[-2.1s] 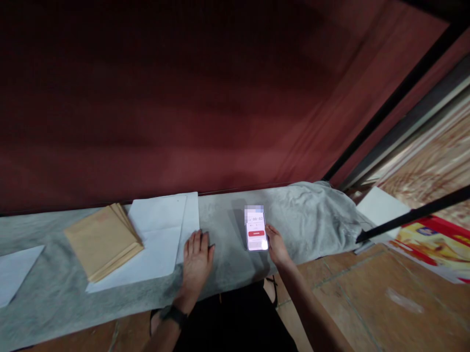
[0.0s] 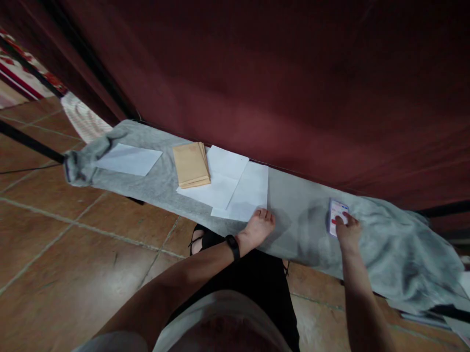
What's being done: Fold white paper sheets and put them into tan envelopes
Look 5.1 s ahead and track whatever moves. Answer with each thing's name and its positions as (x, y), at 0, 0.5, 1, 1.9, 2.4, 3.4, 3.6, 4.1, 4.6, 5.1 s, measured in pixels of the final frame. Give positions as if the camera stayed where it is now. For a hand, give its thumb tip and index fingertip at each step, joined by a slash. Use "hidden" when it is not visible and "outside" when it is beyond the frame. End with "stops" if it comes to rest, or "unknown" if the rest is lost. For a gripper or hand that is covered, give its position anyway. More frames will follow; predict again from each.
white paper sheet: (247, 194) (255, 203) (279, 208) (280, 202) (281, 202) (279, 200) (279, 202) (279, 206) (277, 203) (275, 201)
left hand: (266, 222)/(269, 219) (282, 243)/(282, 237) (232, 195)/(240, 189) (259, 208)/(259, 195) (266, 208)/(269, 197) (267, 213)/(270, 200) (259, 215)/(259, 201) (251, 219)/(252, 205) (257, 239)/(259, 219) (248, 231)/(255, 220)
right hand: (334, 216)/(337, 212) (276, 212)/(276, 216) (295, 216)/(291, 217) (279, 213)/(285, 203) (272, 208)/(275, 198) (273, 215)/(275, 203) (278, 219)/(285, 207) (287, 227)/(295, 217) (273, 235)/(282, 221) (279, 238)/(291, 224)

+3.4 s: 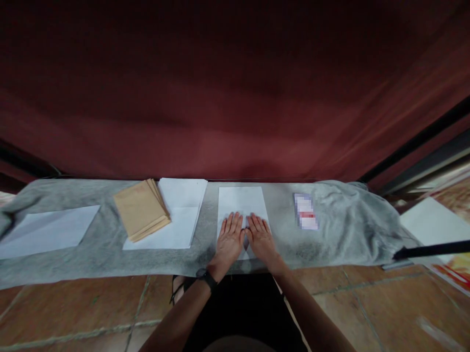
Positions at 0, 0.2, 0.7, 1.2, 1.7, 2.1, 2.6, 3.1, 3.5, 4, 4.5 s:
left hand: (242, 232)/(241, 217) (235, 237)/(231, 221) (227, 245)/(224, 229) (239, 264)/(236, 242) (228, 260)/(232, 244) (220, 268)/(237, 254) (230, 249)/(234, 236) (238, 203)/(237, 192) (232, 199)/(226, 190) (221, 202)/(218, 197) unknown
right hand: (248, 231)/(247, 218) (254, 233)/(258, 218) (264, 239)/(269, 224) (254, 253)/(258, 234) (260, 253)/(267, 234) (257, 252)/(264, 235) (252, 240)/(254, 223) (243, 201)/(244, 193) (252, 195)/(257, 187) (258, 202)/(261, 194) (255, 203)/(257, 194)

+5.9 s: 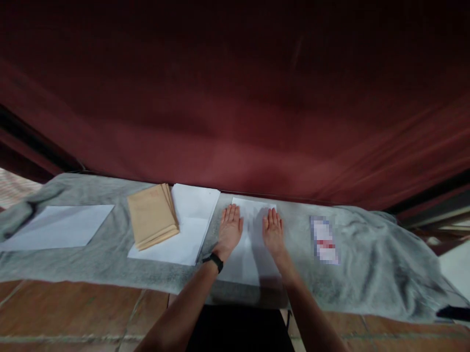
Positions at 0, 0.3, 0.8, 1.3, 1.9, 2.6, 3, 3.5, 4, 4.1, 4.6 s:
left hand: (242, 221)/(240, 209) (249, 261)/(254, 244) (251, 297)/(257, 273) (250, 296)/(254, 273) (245, 289)/(238, 259) (249, 257)/(251, 239) (240, 256)/(234, 237) (239, 261)/(236, 240) (244, 290)/(243, 264) (243, 292)/(241, 264) (244, 292)/(238, 263)
right hand: (264, 222)/(268, 212) (251, 263)/(254, 244) (266, 279)/(275, 258) unknown

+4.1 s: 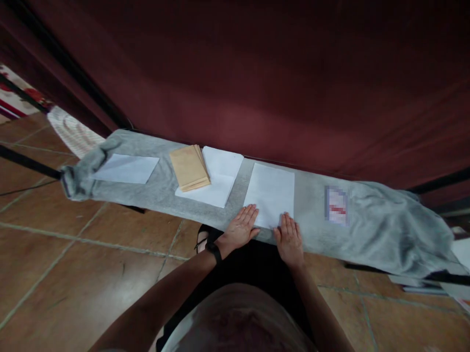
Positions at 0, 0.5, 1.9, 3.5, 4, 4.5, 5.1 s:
left hand: (259, 230)/(259, 212) (259, 231)/(256, 211) (268, 188)/(272, 179) (253, 180)/(252, 174) unknown
right hand: (275, 230)/(282, 216) (284, 234)/(291, 219) (272, 186)/(272, 179) (274, 177)/(280, 170) (274, 178)/(280, 171) (276, 182)/(280, 174) (272, 186)/(274, 178)

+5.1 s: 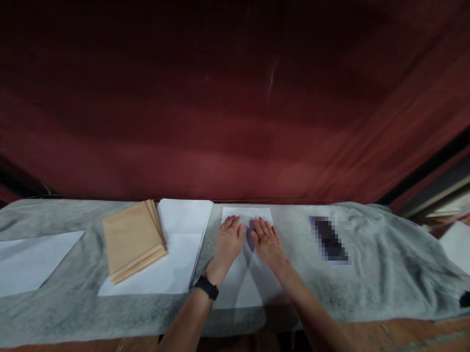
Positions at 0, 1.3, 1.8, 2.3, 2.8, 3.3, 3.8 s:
left hand: (239, 228)/(238, 221) (246, 241)/(245, 226) (247, 277)/(242, 253) (242, 279)/(236, 254) (259, 327)/(260, 288) (261, 332)/(258, 286) (241, 282)/(234, 255)
right hand: (254, 234)/(255, 222) (254, 245)/(252, 231) (256, 276)/(259, 253) (265, 276)/(267, 252) (265, 303)/(264, 272) (270, 300)/(265, 270) (258, 285)/(261, 258)

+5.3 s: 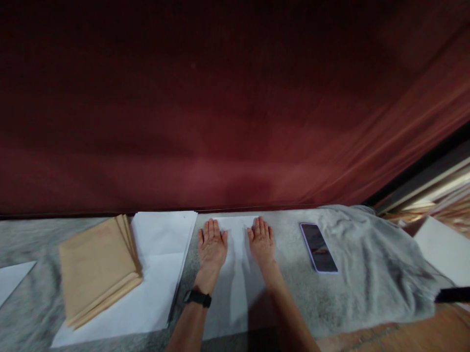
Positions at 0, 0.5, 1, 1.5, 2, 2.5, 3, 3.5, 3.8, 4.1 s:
left hand: (223, 233)/(215, 222) (234, 248)/(237, 233) (230, 250)/(234, 238) (232, 252)/(234, 238) (241, 303)/(243, 275) (227, 308)/(215, 275) (236, 259)/(236, 242) (232, 243)/(236, 231) (228, 239)/(228, 225) (222, 237)/(217, 224)
right hand: (251, 230)/(256, 219) (239, 247)/(238, 233) (226, 290)/(224, 266) outside (244, 302)/(242, 272) (250, 298)/(260, 267) (242, 248)/(241, 235) (236, 235)/(235, 225) (240, 232)/(243, 221) (247, 231)/(256, 220)

